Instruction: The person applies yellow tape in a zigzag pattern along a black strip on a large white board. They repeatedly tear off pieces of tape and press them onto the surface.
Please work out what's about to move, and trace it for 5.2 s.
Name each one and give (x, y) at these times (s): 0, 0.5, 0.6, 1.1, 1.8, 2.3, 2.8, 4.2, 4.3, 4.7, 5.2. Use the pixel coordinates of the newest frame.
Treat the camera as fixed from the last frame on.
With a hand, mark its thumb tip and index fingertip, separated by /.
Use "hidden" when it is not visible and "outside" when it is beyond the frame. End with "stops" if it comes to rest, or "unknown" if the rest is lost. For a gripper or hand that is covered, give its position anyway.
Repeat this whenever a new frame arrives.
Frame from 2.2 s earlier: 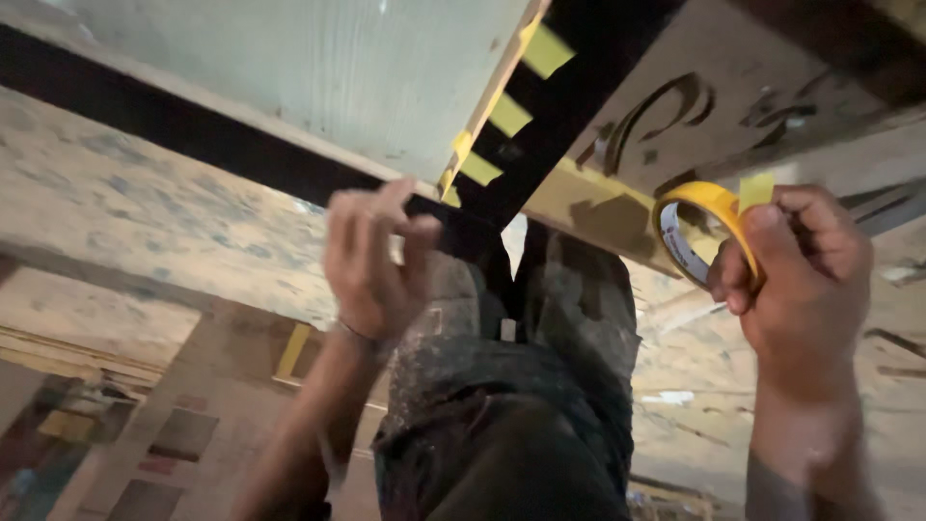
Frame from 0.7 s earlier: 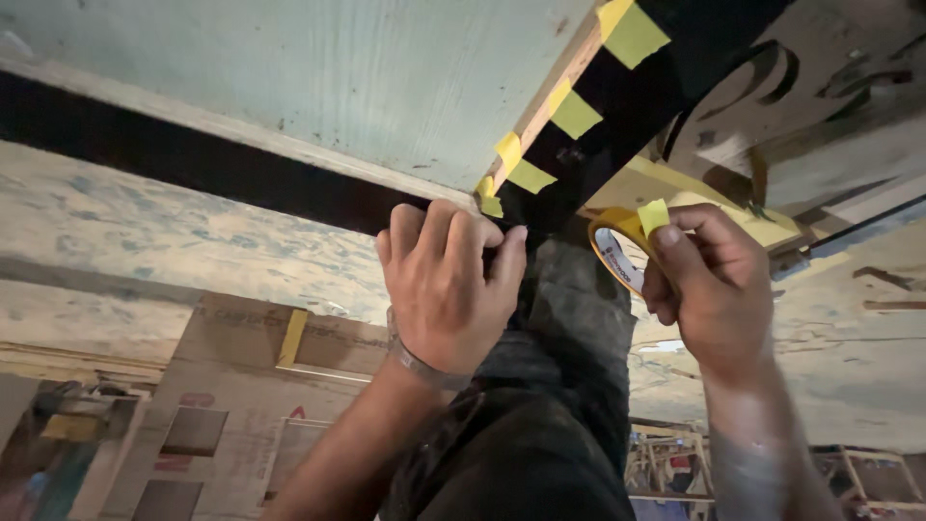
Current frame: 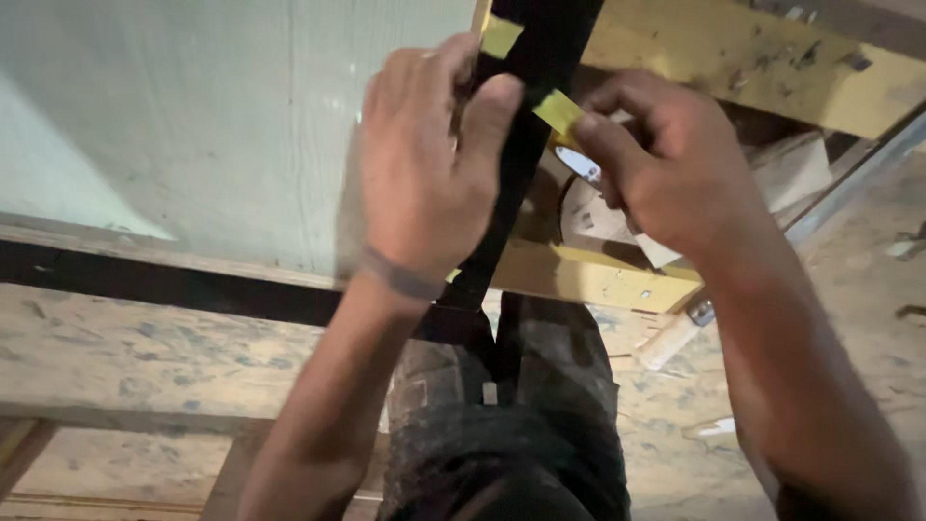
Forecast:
roll of yellow tape: (590, 165) (645, 157) (642, 163) (644, 254) (605, 224) (614, 254) (605, 227) (540, 240) (542, 238) (573, 224) (623, 262)
left hand: (499, 95)/(465, 61) (580, 37)/(488, 32) (585, 40)/(489, 32) (609, 46)/(497, 4) (556, 129)/(481, 86) (535, 145)/(476, 85) (551, 125)/(471, 81) (523, 205)/(449, 161) (532, 209)/(449, 167) (530, 192)/(456, 158) (531, 174)/(446, 143)
right hand: (580, 124)/(585, 131) (628, 98)/(617, 103) (626, 107)/(618, 123) (656, 180)/(635, 199) (593, 180)/(581, 188) (624, 245)/(620, 263) (592, 179)/(582, 187) (525, 206)/(524, 222) (524, 204)/(519, 217) (553, 220)/(553, 215) (612, 254)/(606, 251)

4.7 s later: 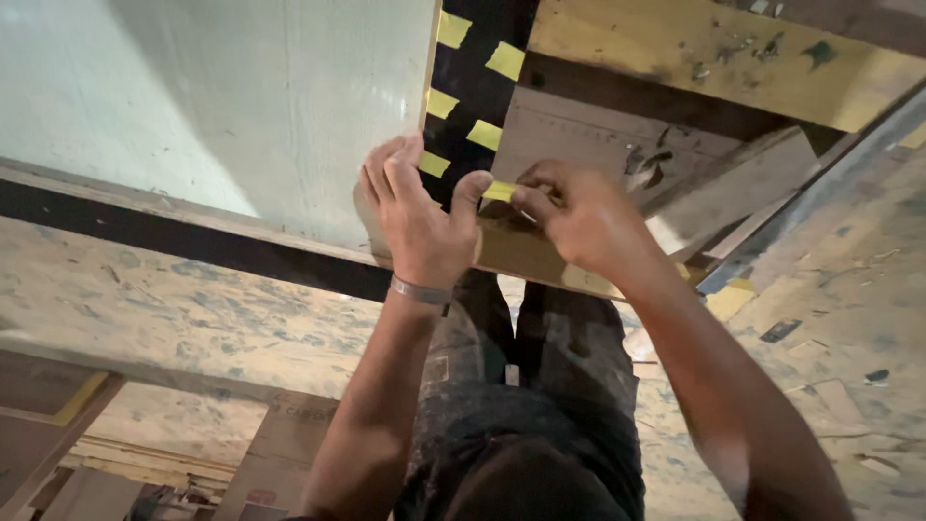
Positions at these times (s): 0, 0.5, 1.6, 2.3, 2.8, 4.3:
roll of yellow tape: (540, 207) (589, 247) (524, 246) (545, 298) (488, 278) (486, 259)
left hand: (490, 172)/(421, 138) (496, 157)/(411, 124) (456, 222)/(399, 198) (456, 254)/(390, 208) (398, 251)/(388, 227) (442, 248)/(391, 228)
right hand: (518, 201)/(525, 198) (577, 238)/(577, 237) (520, 263)/(519, 231) (534, 341)/(523, 283) (461, 311)/(465, 289) (470, 276)/(476, 254)

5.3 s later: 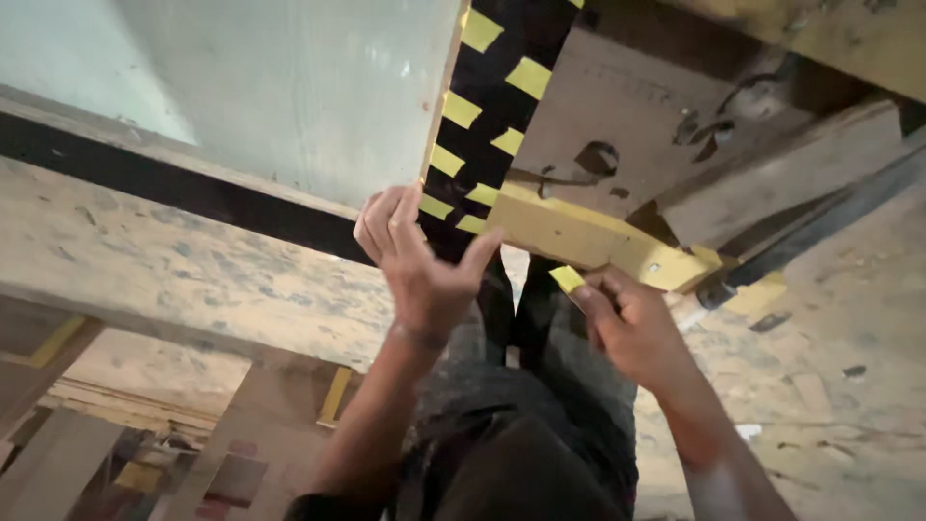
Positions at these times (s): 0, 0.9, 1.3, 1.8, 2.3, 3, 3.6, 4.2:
roll of yellow tape: (596, 297) (526, 256) (515, 250) (543, 318) (473, 298) (476, 269) (496, 250) (507, 257)
left hand: (492, 226)/(412, 182) (449, 225)/(392, 177) (482, 208)/(394, 178) (447, 255)/(377, 212) (418, 309)/(415, 305) (393, 227)/(380, 233) (396, 225)/(367, 244) (480, 241)/(382, 217)
right hand: (579, 286)/(580, 295) (497, 256)/(504, 249) (495, 231)/(493, 236) (544, 329)/(532, 308) (452, 348)/(456, 309) (462, 277)/(468, 260) (476, 252)/(487, 242) (490, 249)/(487, 244)

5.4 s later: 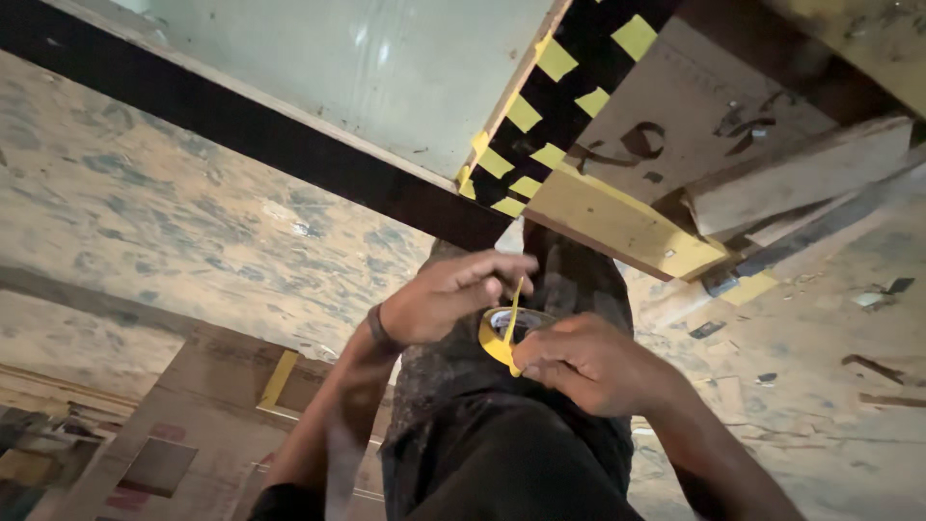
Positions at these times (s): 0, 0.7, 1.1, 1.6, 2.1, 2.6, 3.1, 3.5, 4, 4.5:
roll of yellow tape: (517, 336) (544, 239) (544, 236) (547, 220) (543, 215) (547, 216) (544, 220) (545, 219) (554, 221) (581, 231)
left hand: (500, 287)/(528, 269) (451, 191)/(437, 195) (452, 182)/(438, 190) (455, 178)/(441, 188) (479, 191)/(442, 187) (457, 172)/(400, 158) (449, 180)/(460, 174) (445, 181)/(453, 164) (472, 179)/(467, 172) (485, 180)/(468, 180)
right hand: (534, 371)/(523, 364) (529, 241)/(531, 237) (534, 238)/(536, 231) (534, 221)/(539, 215) (527, 203)/(532, 195) (531, 212)/(534, 211) (529, 217)/(533, 217) (531, 212)/(531, 217) (541, 230)/(543, 226) (550, 237)/(556, 233)

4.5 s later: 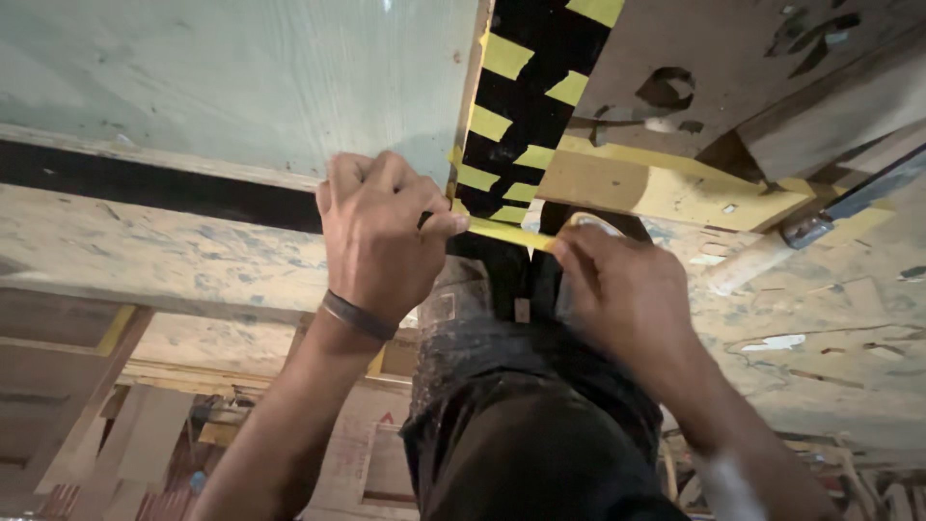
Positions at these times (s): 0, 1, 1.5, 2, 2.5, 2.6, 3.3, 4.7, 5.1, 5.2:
roll of yellow tape: (593, 234) (553, 211) (558, 216) (584, 292) (636, 281) (602, 276) (560, 271) (570, 288) (552, 277) (549, 277)
left hand: (462, 212)/(443, 219) (525, 226)/(434, 204) (542, 206)/(437, 187) (533, 239)/(389, 197) (434, 221)/(278, 200) (460, 228)/(308, 210) (490, 293)/(461, 228) (520, 260)/(413, 227) (478, 286)/(370, 243) (489, 290)/(373, 247)
right hand: (557, 250)/(565, 241) (540, 212)/(545, 201) (542, 217)/(537, 221) (580, 294)/(570, 295) (630, 305)/(622, 283) (603, 305)/(596, 278) (565, 300)/(565, 267) (571, 307)/(559, 266) (538, 316)/(540, 286) (536, 311)/(537, 284)

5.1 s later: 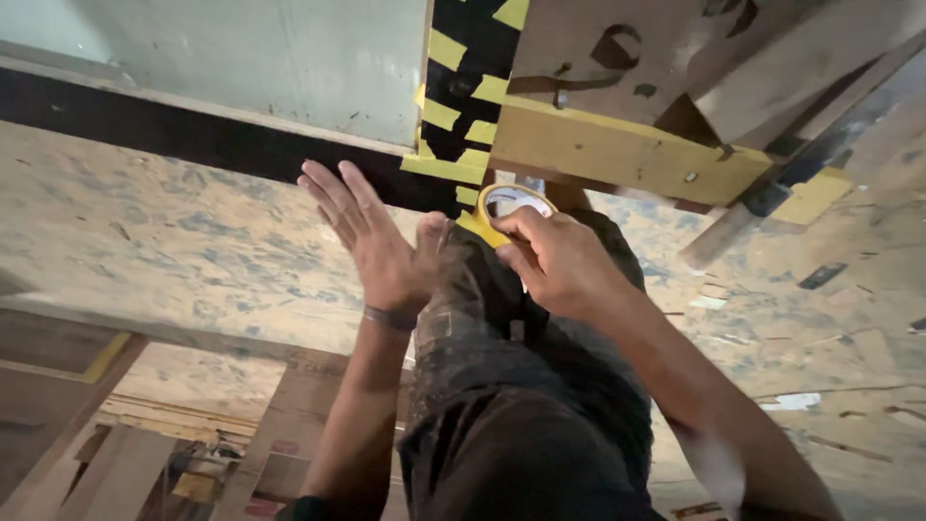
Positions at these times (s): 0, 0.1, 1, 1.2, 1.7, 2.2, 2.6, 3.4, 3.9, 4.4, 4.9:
roll of yellow tape: (514, 214) (511, 213) (502, 192) (538, 230) (519, 220) (516, 211) (497, 191) (570, 296) (639, 459) (557, 456) (443, 342)
left hand: (439, 213)/(336, 162) (449, 215)/(338, 164) (483, 210)/(367, 174) (491, 194)/(376, 180) (407, 227)/(330, 170) (458, 200)/(329, 165) (463, 203)/(362, 167) (523, 247)/(471, 178) outside (228, 391)/(237, 358) (293, 340)/(239, 248)
right hand: (500, 253)/(503, 226) (497, 246)/(501, 224) (496, 193)/(500, 190) (523, 219)/(529, 219) (506, 228)/(508, 221) (502, 218)/(508, 213) (476, 189)/(479, 184) (573, 293)/(565, 288) (635, 428)/(642, 418) (543, 458)/(576, 421) (437, 364)/(444, 335)

